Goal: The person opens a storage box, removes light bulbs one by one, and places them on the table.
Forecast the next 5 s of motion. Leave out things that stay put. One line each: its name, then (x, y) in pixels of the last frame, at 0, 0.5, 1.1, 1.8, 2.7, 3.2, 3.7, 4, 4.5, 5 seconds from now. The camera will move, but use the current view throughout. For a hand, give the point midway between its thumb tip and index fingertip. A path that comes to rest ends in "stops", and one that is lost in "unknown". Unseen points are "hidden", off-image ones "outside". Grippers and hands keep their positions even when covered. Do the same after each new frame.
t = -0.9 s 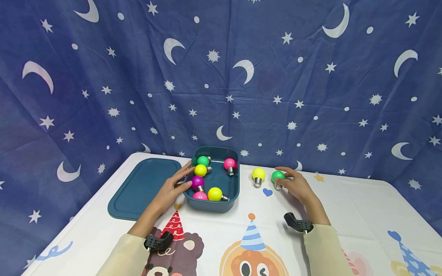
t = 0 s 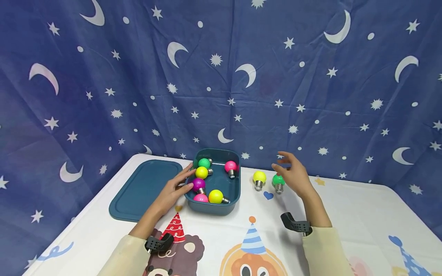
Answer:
yellow light bulb: (217, 197) (217, 197) (217, 197) (217, 197) (212, 188) (212, 187) (218, 175) (230, 169) (247, 169) (266, 167)
right hand: (274, 158) (254, 159) (227, 176) (214, 190) (211, 187) (211, 186) (218, 175) (229, 170) (247, 170) (265, 168)

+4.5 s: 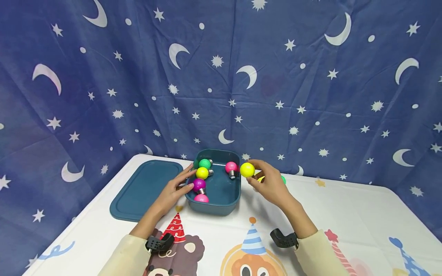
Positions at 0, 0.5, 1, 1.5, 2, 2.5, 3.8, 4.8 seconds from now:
yellow light bulb: (247, 170) (267, 168) (286, 167) (298, 175) (297, 183) stops
right hand: (248, 171) (266, 169) (287, 167) (300, 173) (300, 181) stops

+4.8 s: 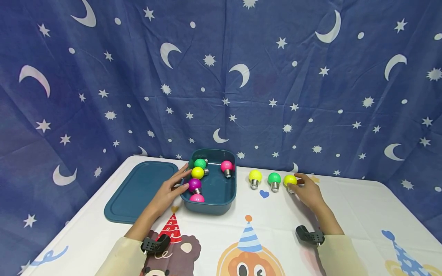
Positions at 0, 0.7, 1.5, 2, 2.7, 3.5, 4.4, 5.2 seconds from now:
purple light bulb: (195, 185) (195, 185) (195, 185) (195, 185) (195, 185) (195, 185) (197, 183) (220, 174)
right hand: (292, 180) (293, 178) (275, 161) (245, 162) (208, 175) (192, 184) (196, 182) (218, 174)

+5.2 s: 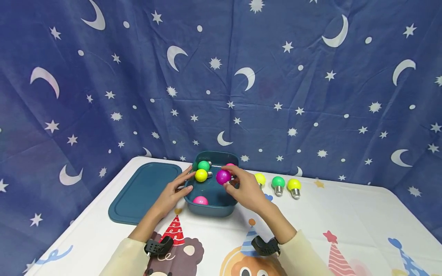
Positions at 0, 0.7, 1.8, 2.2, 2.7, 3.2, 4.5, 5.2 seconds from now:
purple light bulb: (224, 177) (257, 169) (311, 170) (314, 181) (311, 186) stops
right hand: (222, 177) (256, 169) (312, 167) (314, 178) (311, 184) stops

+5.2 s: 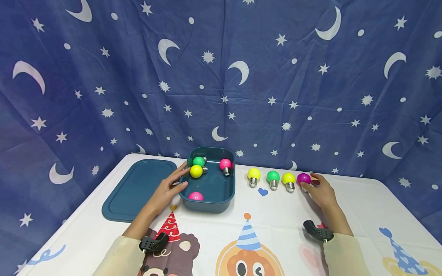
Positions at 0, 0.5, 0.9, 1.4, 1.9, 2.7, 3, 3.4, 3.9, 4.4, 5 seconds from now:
right hand: (307, 179) (306, 179) (307, 179) (307, 179) (309, 180) (308, 179) (308, 179) (308, 179) (311, 174) (299, 158) (242, 163)

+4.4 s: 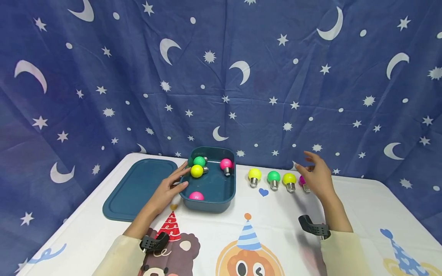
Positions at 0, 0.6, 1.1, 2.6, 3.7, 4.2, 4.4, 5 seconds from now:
pink light bulb: (197, 197) (197, 197) (197, 197) (190, 191) (195, 186) (200, 182) (200, 183) (203, 177)
right hand: (300, 159) (243, 163) (208, 176) (193, 185) (193, 182) (199, 182) (198, 182) (202, 177)

